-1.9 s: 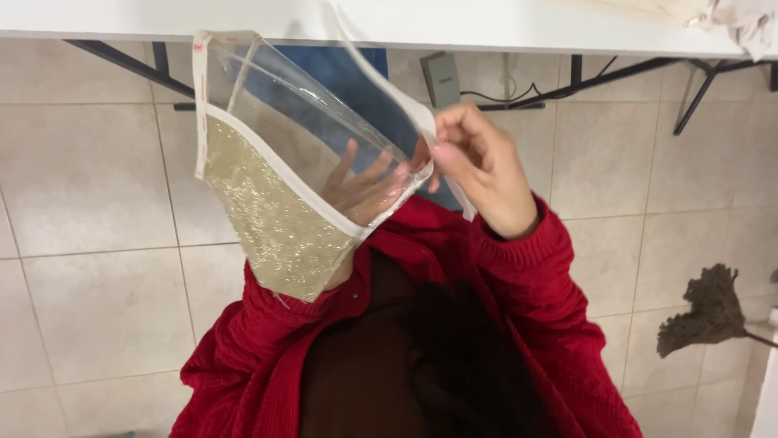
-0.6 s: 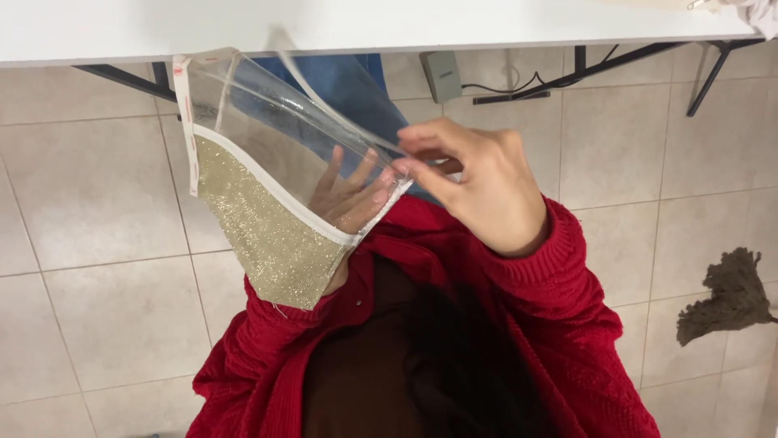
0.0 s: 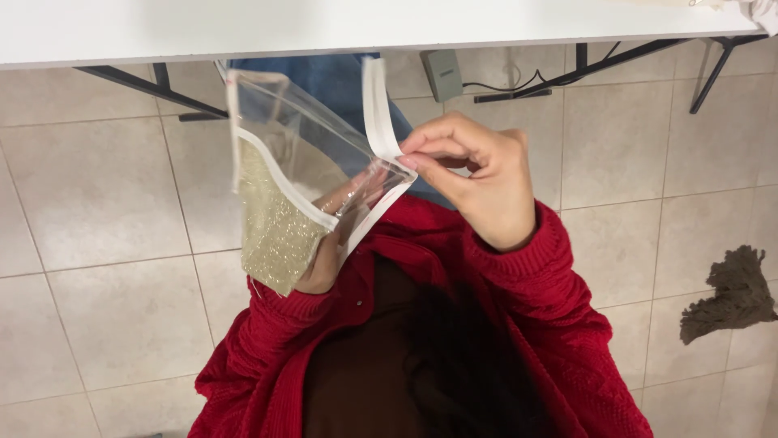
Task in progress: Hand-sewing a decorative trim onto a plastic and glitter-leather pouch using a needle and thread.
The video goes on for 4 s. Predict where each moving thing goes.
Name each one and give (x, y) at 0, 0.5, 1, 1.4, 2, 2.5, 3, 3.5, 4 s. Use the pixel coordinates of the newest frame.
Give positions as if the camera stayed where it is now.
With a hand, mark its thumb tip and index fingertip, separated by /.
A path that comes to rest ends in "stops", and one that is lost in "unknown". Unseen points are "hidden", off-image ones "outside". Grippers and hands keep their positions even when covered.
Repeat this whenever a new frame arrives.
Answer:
clear plastic and gold glitter pouch: (310, 185) (321, 182) (314, 183) (333, 189) (385, 236) (383, 223) (391, 218) (388, 232) (389, 237)
white trim strip: (382, 136) (379, 134) (377, 136) (382, 124) (381, 195) (353, 165) (379, 162) (379, 175) (378, 181)
left hand: (341, 214)/(361, 179) (355, 212)/(347, 160) (347, 204)/(356, 155) (371, 213)/(353, 154) (403, 192)/(388, 152) (374, 176)/(361, 166) (373, 177)/(366, 172) (379, 186)/(377, 178) (390, 184)/(390, 177)
right hand: (405, 162)/(409, 146) (399, 168)/(401, 130) (399, 165)/(386, 150) (405, 166)/(398, 160) (400, 190)/(390, 189) (383, 167)/(378, 160) (410, 156)/(397, 129) (425, 182)/(421, 168) (415, 183)/(416, 166)

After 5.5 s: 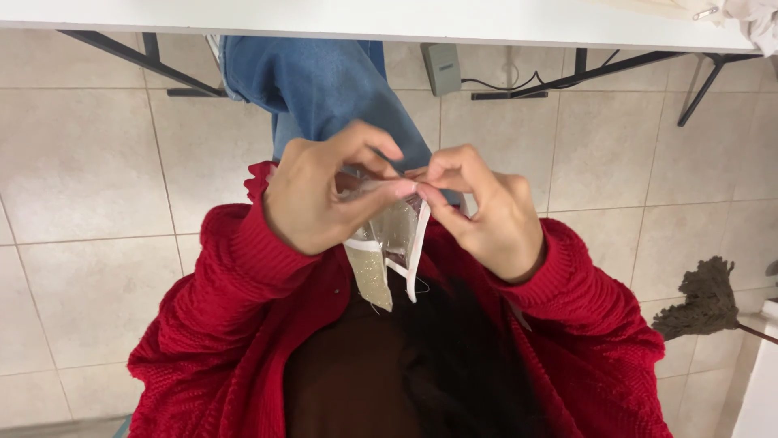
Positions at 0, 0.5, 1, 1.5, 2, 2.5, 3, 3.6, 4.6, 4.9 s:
white trim strip: (395, 181) (393, 185) (391, 183) (393, 181) (388, 176) (389, 179) (394, 179) (396, 180) (411, 187) (403, 192)
sewing needle with thread: hidden hidden hidden hidden (575, 208) (625, 214) (441, 191) (438, 186) (427, 205) (415, 188)
left hand: (410, 193)/(395, 164) (405, 192)/(404, 185) (403, 188)/(403, 182) (398, 180)/(402, 181) (392, 178)/(391, 179) (401, 180)/(400, 180) (406, 183)/(403, 179) (406, 187)/(405, 179) (409, 193)/(411, 188) (409, 199)/(413, 190)
right hand: (420, 190)/(434, 172) (423, 185)/(432, 166) (421, 190)/(430, 183) (432, 176)/(425, 176) (564, 217)/(559, 204) (601, 210)/(614, 202) (463, 197)/(456, 194) (464, 192)/(456, 191) (439, 162)/(430, 154) (422, 189)/(428, 184)

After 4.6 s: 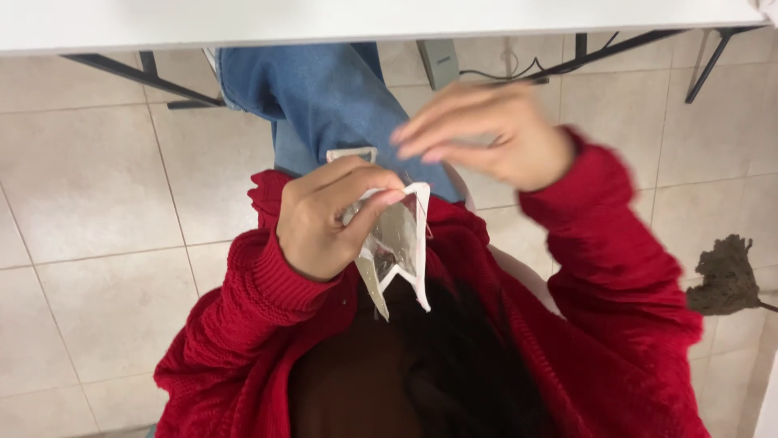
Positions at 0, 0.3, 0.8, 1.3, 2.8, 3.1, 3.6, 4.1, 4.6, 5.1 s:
white trim strip: (399, 190) (391, 195) (392, 201) (396, 195) (401, 189) (402, 191) (403, 193) (372, 192) (397, 189) (389, 196)
sewing needle with thread: (416, 207) (405, 189) (420, 177) (436, 162) (407, 170) (408, 174) (413, 170) hidden hidden hidden
right hand: (427, 163)/(416, 156) (412, 190)/(418, 185) (557, 73)/(570, 74) (456, 144)/(461, 143) (416, 169)/(416, 171) (417, 169)/(415, 176) (419, 161)/(413, 165) (405, 208)/(401, 194) (552, 279)/(552, 280) (407, 199)/(422, 194)

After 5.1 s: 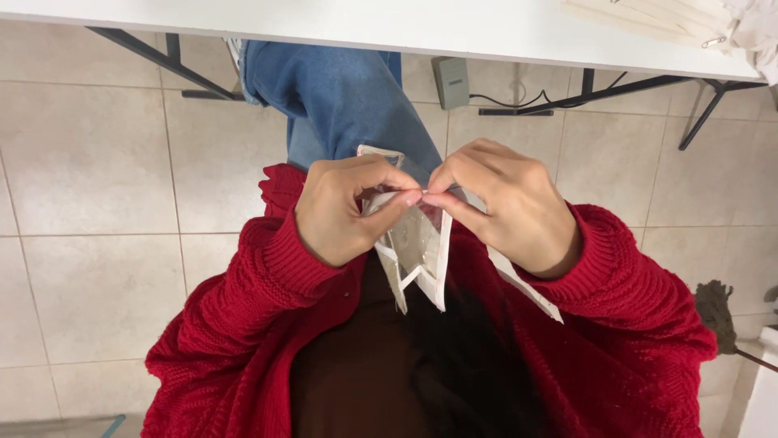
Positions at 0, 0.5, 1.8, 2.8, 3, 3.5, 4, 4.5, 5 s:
clear plastic and gold glitter pouch: (411, 237) (412, 234) (421, 234) (420, 238) (416, 241) (418, 239) (422, 239) (422, 241) (427, 235)
sewing needle with thread: hidden hidden (430, 198) hidden hidden (442, 166) (423, 184) (566, 104) hidden
left hand: (414, 197)/(414, 193) (396, 200)/(396, 199) (400, 196)/(399, 197) (402, 199)/(407, 193) (400, 206)/(402, 199) (404, 202)/(404, 199) (406, 203)/(409, 196) (410, 203)/(411, 201) (401, 181)/(408, 170)
right hand: (427, 198)/(443, 194) (435, 190)/(440, 184) (449, 192)/(453, 199) (439, 179)/(421, 161) (417, 198)/(423, 192) (451, 149)/(454, 142) (430, 177)/(436, 176) (595, 92)/(604, 83) (429, 193)/(441, 191)

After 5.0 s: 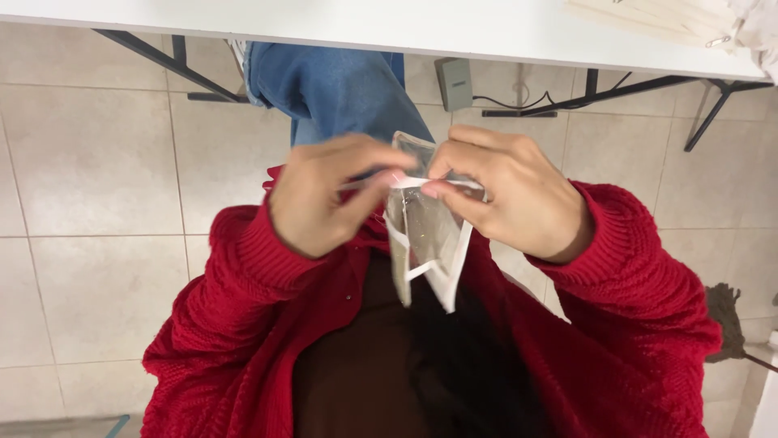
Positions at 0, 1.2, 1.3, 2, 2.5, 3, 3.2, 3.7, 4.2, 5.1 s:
clear plastic and gold glitter pouch: (425, 231) (407, 240) (405, 240) (406, 239) (406, 241) (408, 242) (406, 245) (411, 242) stops
white trim strip: (412, 181) (408, 185) (407, 186) (411, 196) (409, 197) (409, 203) (408, 205) (412, 208) stops
left hand: (400, 177)/(407, 165) (392, 193)/(393, 184) (392, 193)/(392, 185) (392, 198)/(405, 192) (401, 195)/(403, 197) (398, 201)/(404, 200) (395, 204)/(402, 202) (392, 211)/(400, 206) stops
right hand: (429, 189)/(441, 187) (420, 197)/(429, 199) (420, 198)/(431, 199) (416, 189)/(426, 204) (422, 198)/(427, 200) (421, 203)/(423, 206) (418, 208)/(420, 210) (453, 159)/(435, 171) (442, 168)/(434, 164) (419, 188)/(424, 192)

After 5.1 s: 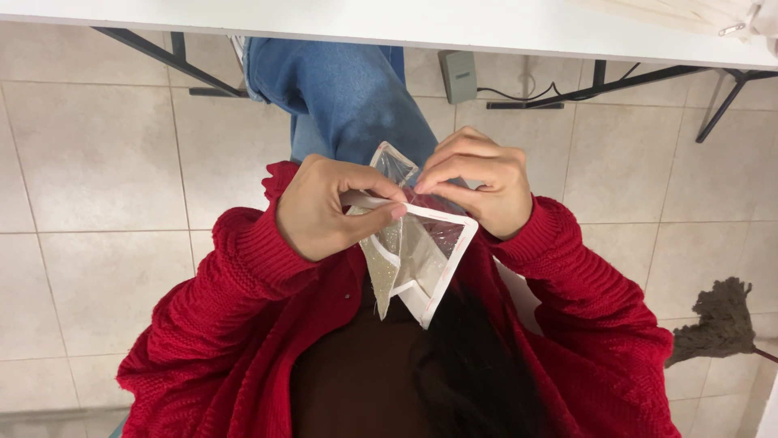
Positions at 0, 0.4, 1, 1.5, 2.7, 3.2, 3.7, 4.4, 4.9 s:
clear plastic and gold glitter pouch: (415, 243) (413, 244) (414, 238) (414, 242) (411, 247) (415, 245) (410, 234) (402, 231) (407, 215)
white trim strip: (412, 209) (412, 210) (416, 206) (416, 215) (386, 205) (418, 211) (403, 155) stops
left hand: (394, 212)/(404, 206) (397, 209)/(406, 207) (398, 209)/(406, 204) (402, 213)/(408, 212) (400, 213)/(409, 204) (407, 211)/(409, 207) (392, 219)/(373, 205) (408, 205)/(403, 193) (411, 203)/(415, 199)
right hand: (418, 187)/(422, 191) (419, 185)/(420, 190) (428, 183)/(430, 190) (427, 189)/(423, 197) (409, 208)/(404, 209) (526, 258)/(545, 254) (426, 199)/(448, 204) (417, 206)/(431, 215) (417, 206)/(424, 197)

